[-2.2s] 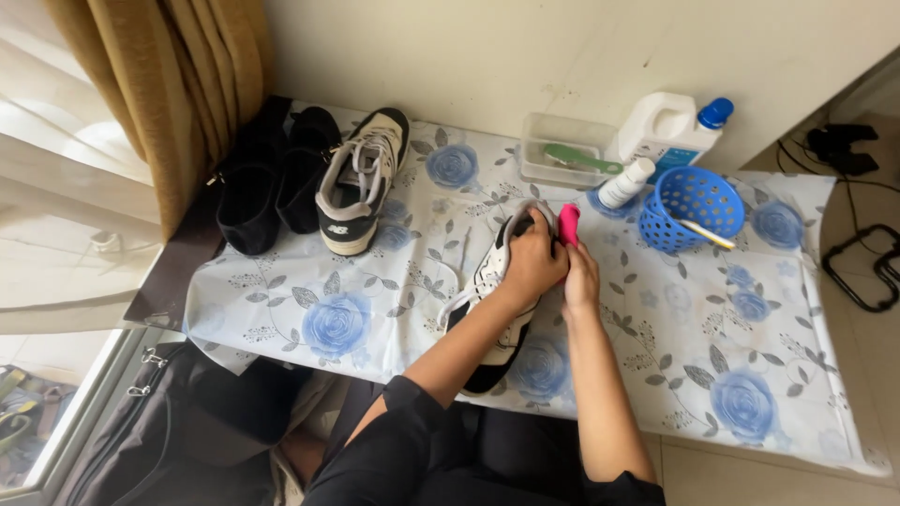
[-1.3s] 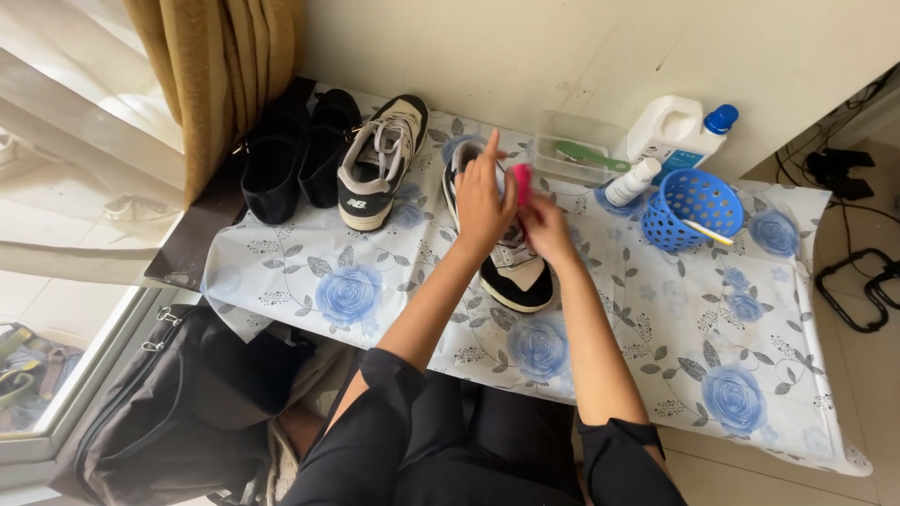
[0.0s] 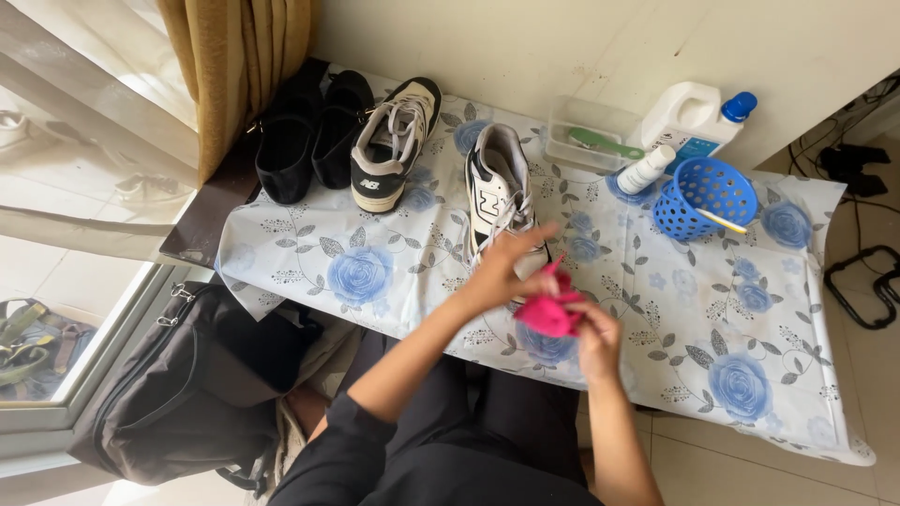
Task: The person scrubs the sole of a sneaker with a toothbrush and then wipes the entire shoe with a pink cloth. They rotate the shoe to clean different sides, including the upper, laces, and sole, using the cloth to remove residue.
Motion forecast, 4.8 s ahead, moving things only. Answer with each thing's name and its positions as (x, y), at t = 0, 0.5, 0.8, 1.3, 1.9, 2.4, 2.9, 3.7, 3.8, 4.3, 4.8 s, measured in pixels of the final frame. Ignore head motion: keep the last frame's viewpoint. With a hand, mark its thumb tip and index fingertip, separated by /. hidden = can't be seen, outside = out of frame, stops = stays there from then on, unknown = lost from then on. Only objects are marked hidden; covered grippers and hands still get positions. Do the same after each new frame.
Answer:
black and white sneaker: (505, 204) (505, 204) (505, 204) (505, 204) (506, 207) (508, 199) (512, 206) (516, 220) (513, 219) (514, 203) (514, 203)
pink cloth: (550, 305) (559, 294) (610, 276) (537, 279) (540, 191) (499, 239) (499, 301) (544, 204) (520, 220) (543, 183) (643, 168)
left hand: (566, 295)/(564, 224) (549, 307)/(545, 313) (537, 293)/(528, 271) (518, 178)/(520, 146) (475, 137)/(472, 115) (475, 163)/(461, 136) (515, 246)/(487, 233) (524, 185)/(526, 164) (529, 170)/(533, 150) (604, 112)/(615, 102) (615, 149)/(645, 129)
right hand: (571, 317)/(560, 305) (555, 313)/(571, 275) (612, 291)/(619, 265) (548, 295)/(532, 275) (533, 216)/(521, 197) (501, 266)/(485, 251) (516, 316)/(493, 301) (548, 230)/(531, 217) (529, 246)/(513, 233) (548, 216)/(534, 198) (620, 178)/(705, 134)

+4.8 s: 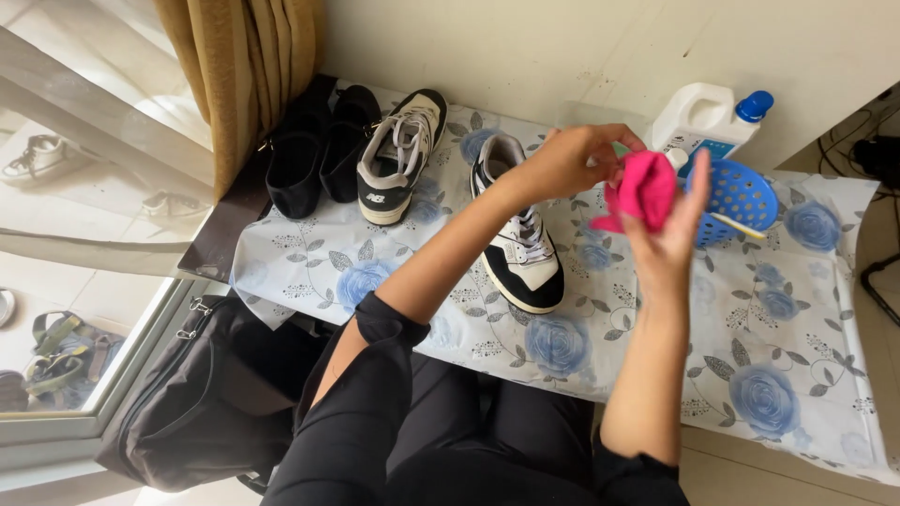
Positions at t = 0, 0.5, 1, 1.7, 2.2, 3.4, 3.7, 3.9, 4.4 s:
black and white sneaker: (515, 228) (515, 228) (515, 228) (502, 224) (503, 232) (521, 259) (517, 259) (506, 259) (521, 241)
pink cloth: (643, 191) (536, 197) (618, 229) (497, 158) (499, 168) (528, 148) (504, 178) (521, 173) (552, 247)
left hand: (615, 170)/(644, 150) (559, 138)/(567, 100) (554, 290)/(585, 272) (488, 174)/(486, 148) (487, 166)/(486, 151) (542, 227)/(535, 217) (535, 247)/(534, 236) (518, 231)/(531, 231) (519, 212)/(523, 213)
right hand: (619, 201)/(705, 155) (515, 205)/(519, 199) (614, 232)/(618, 214) (494, 167)/(490, 162) (503, 146)/(494, 149) (535, 171)/(521, 151) (535, 187)/(527, 191) (534, 204)/(539, 196) (544, 277)/(546, 278)

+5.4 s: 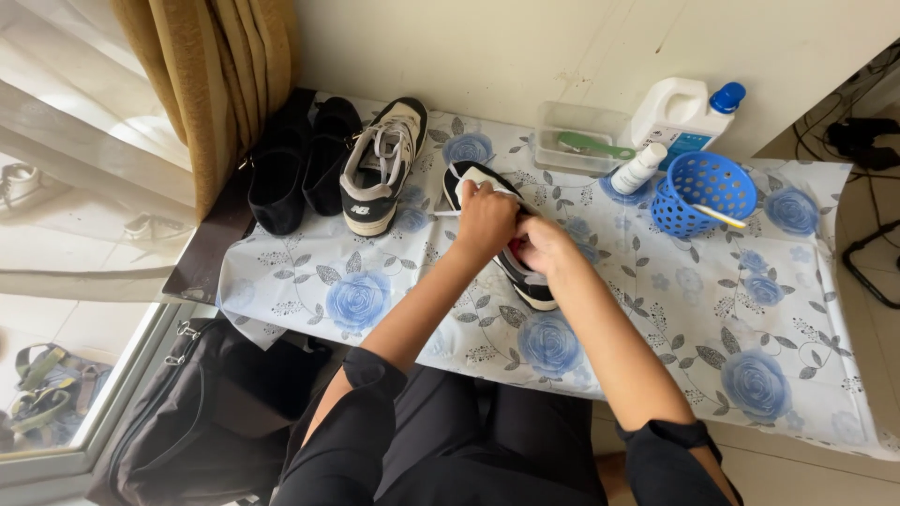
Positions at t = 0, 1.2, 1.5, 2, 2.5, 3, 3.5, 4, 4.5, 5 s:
black and white sneaker: (503, 236) (502, 233) (504, 230) (501, 228) (501, 231) (505, 224) (513, 228) (494, 236) (490, 232) (530, 244)
pink cloth: (515, 245) (509, 208) (507, 198) (512, 204) (522, 191) (521, 258) (519, 257) (569, 224) (561, 229) (615, 268)
left hand: (517, 213)/(508, 214) (494, 208)/(501, 201) (486, 198)/(495, 176) (501, 177)/(506, 174) (497, 176)/(501, 182) (510, 201)/(493, 183) (484, 221)/(482, 198) (490, 230)/(484, 203) (483, 268)/(471, 257) (495, 234)/(488, 240)
right hand: (512, 229)/(506, 219) (514, 195)/(494, 173) (516, 200)/(510, 177) (501, 182)/(509, 197) (512, 184)/(515, 198) (530, 243)/(526, 245) (542, 239)/(520, 238) (539, 217)/(543, 187) (540, 244)/(537, 225) (655, 250)/(651, 232)

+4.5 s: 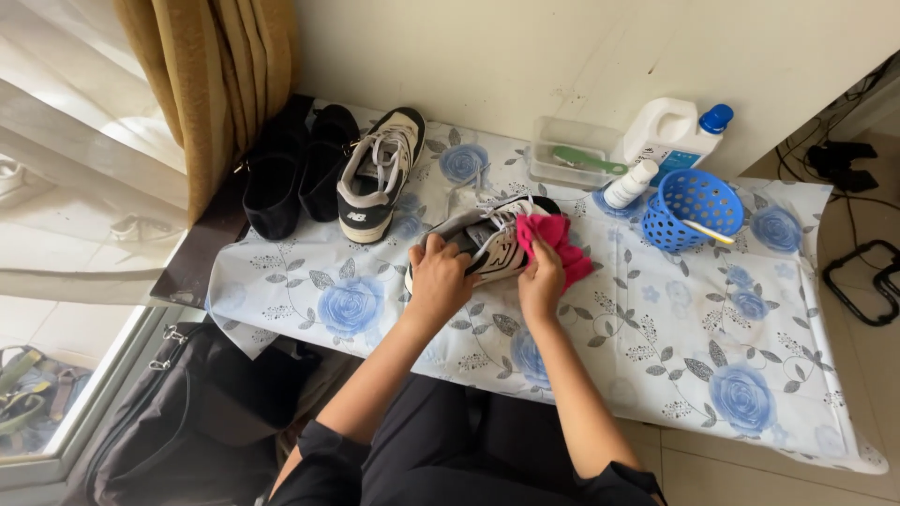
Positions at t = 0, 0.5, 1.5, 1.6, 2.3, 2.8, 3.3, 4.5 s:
black and white sneaker: (484, 246) (524, 259) (508, 273) (511, 258) (508, 264) (499, 252) stops
pink cloth: (554, 245) (607, 285) (590, 252) (600, 241) (558, 242) (536, 315) (515, 298) (505, 322)
left hand: (477, 282)/(465, 270) (489, 248)/(482, 254) (478, 268)/(467, 268) (481, 254)/(475, 260) (483, 259)/(476, 270) (469, 236)/(458, 246) (463, 232)/(455, 238) (461, 235)/(459, 236)
right hand: (534, 259)/(530, 240) (647, 267)/(643, 250) (625, 244)/(616, 223) (632, 246)/(633, 219) (578, 230)/(577, 212) (557, 316)/(559, 315) (518, 309)/(518, 289) (510, 317)/(507, 296)

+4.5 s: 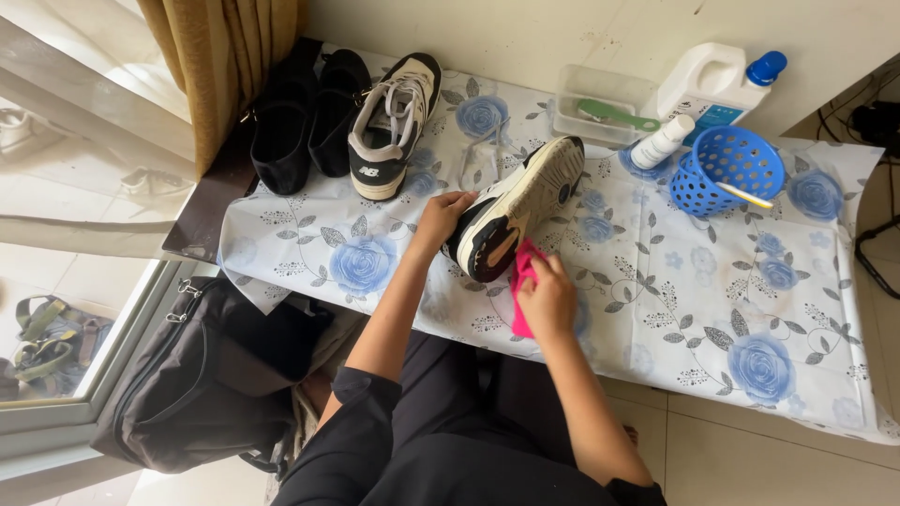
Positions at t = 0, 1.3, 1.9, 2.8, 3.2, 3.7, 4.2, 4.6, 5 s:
pink cloth: (525, 285) (520, 284) (507, 259) (492, 282) (493, 257) (506, 288) (503, 276) (554, 270) (536, 249)
left hand: (482, 193)/(479, 195) (482, 192)/(481, 197) (480, 195)/(481, 204) (476, 198)/(480, 207) (476, 199)/(479, 212) (471, 198)/(468, 197) (485, 279)/(453, 195) (513, 249)/(468, 193) (497, 263)/(452, 213)
right hand: (530, 280)/(528, 259) (522, 269)/(521, 261) (509, 237)/(508, 233) (484, 280)/(465, 267) (496, 270)/(479, 252) (512, 305)/(492, 302) (507, 261)/(507, 246) (553, 264)/(559, 249) (545, 252)/(540, 233)

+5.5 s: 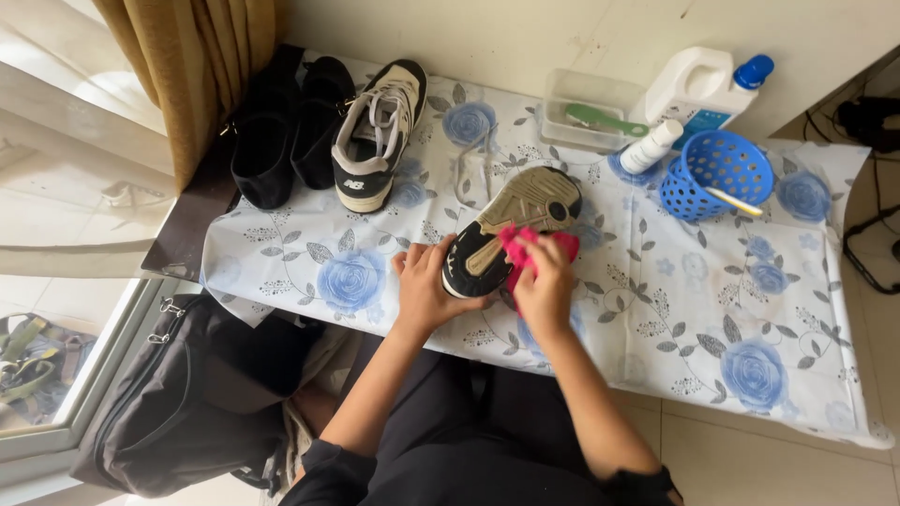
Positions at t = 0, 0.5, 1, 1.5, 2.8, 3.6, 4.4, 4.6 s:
pink cloth: (532, 252) (533, 291) (536, 254) (532, 239) (521, 235) (545, 266) (546, 251) (548, 265)
left hand: (495, 298)/(452, 235) (495, 303)/(452, 237) (505, 316)/(471, 250) (511, 322)/(475, 256) (505, 319)/(477, 251) stops
right hand: (532, 262)/(516, 243) (550, 289)/(541, 276) (543, 229)/(529, 212) (537, 245)/(524, 220) (520, 240)/(511, 229) (559, 238)/(557, 230) (527, 255)/(543, 229) (550, 243)/(553, 231)

